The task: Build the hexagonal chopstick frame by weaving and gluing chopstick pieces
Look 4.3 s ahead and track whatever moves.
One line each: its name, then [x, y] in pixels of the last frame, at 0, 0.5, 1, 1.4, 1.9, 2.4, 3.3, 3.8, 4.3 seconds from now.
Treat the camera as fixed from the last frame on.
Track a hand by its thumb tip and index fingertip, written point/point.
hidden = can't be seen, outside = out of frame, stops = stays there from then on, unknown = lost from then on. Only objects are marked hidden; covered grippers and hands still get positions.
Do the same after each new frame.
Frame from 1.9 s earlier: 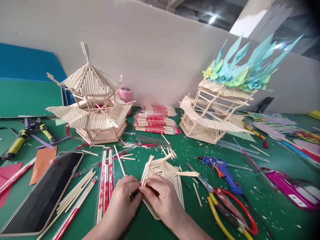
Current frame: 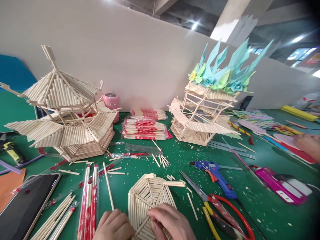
hexagonal chopstick frame with corner posts: [150, 205] [149, 212] [147, 221] [147, 225] [147, 223] [147, 222] [153, 209] [153, 206] [154, 205]
right hand: [155, 222]/[146, 217] [156, 220]/[146, 215] [144, 204]/[135, 193] [136, 193]/[130, 196] [136, 191]/[132, 198] [137, 191]/[133, 197] outside/[126, 239] outside outside

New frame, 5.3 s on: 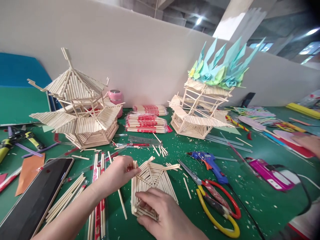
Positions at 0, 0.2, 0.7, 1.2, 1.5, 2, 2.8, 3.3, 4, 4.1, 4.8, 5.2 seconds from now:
hexagonal chopstick frame with corner posts: [153, 185] [152, 192] [154, 192] [153, 188] [153, 187] [153, 187] [154, 188] [156, 191] stops
left hand: [139, 168]/[136, 174] [139, 169]/[138, 175] [136, 173]/[138, 178] [136, 173]/[138, 181] [136, 173]/[139, 179] [136, 173]/[139, 178] [142, 175]/[139, 156] [154, 152]/[151, 156] [154, 152]/[149, 161] [153, 152]/[148, 161] [153, 151]/[148, 159] [152, 152]/[146, 157]
right hand: [142, 218]/[134, 202] [169, 200]/[164, 203] [166, 157]/[163, 154] [148, 165]/[144, 163] [147, 162]/[146, 165] [147, 162]/[147, 164] [150, 162]/[146, 160] [174, 166]/[166, 160] [166, 169]/[162, 171] [166, 169]/[162, 171] [165, 166]/[161, 169] [164, 165]/[161, 170]

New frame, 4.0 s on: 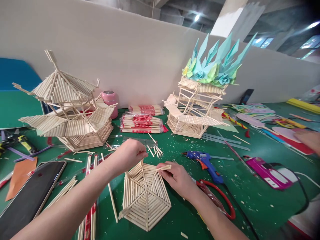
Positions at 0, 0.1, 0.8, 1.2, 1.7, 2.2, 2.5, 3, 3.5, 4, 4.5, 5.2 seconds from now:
hexagonal chopstick frame with corner posts: [146, 193] [147, 193] [147, 192] [147, 193] [146, 193] [146, 194] [146, 194] [145, 193] [146, 192] [145, 194] [145, 194] [143, 201]
left hand: [145, 153]/[140, 163] [145, 153]/[139, 163] [145, 153]/[138, 161] [144, 153]/[137, 159] [146, 154]/[142, 160] [126, 172]/[129, 162] [129, 174]/[132, 178] [130, 171]/[131, 181] [131, 171]/[132, 180] [130, 171]/[133, 180] [130, 174]/[133, 179] [130, 177]/[131, 187]
right hand: [159, 170]/[155, 172] [159, 170]/[155, 172] [158, 167]/[155, 170] [157, 166]/[155, 171] [158, 167]/[155, 172] [158, 169]/[156, 170] [159, 169]/[157, 173] [158, 167]/[156, 174] [158, 167]/[156, 172] [158, 167]/[156, 172] [165, 173]/[163, 174] [140, 163]/[138, 159]

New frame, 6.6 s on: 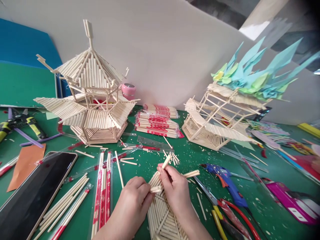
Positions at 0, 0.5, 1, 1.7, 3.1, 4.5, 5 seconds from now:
hexagonal chopstick frame with corner posts: [164, 215] [165, 215] [166, 215] [170, 219] [172, 219] [175, 208] [174, 207]
right hand: [161, 168]/[156, 167] [161, 168]/[157, 167] [162, 168]/[157, 168] [168, 178]/[166, 165] [168, 180]/[166, 166] [158, 239]/outside [155, 238]/outside

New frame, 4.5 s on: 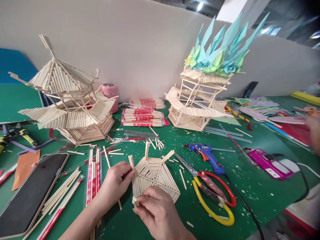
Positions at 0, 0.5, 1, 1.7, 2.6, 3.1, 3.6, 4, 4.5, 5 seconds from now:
right hand: [138, 205]/[137, 210] [137, 205]/[136, 209] [137, 204]/[135, 208] [139, 216]/[134, 202] [163, 157]/[160, 162] stops

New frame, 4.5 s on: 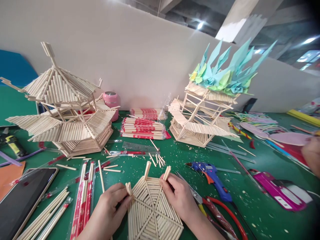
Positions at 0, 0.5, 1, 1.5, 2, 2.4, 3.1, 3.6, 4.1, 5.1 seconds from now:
hexagonal chopstick frame with corner posts: [154, 211] [154, 213] [154, 213] [154, 213] [154, 216] [154, 216] [155, 217] [155, 217] [155, 219] [153, 216]
right hand: [163, 179]/[160, 184] [164, 179]/[160, 184] [163, 179]/[160, 184] [162, 179]/[160, 184] [163, 180]/[160, 184] [163, 179]/[161, 186] [163, 178]/[161, 186] [163, 179]/[162, 187] [168, 182]/[165, 180] [163, 181]/[161, 186]

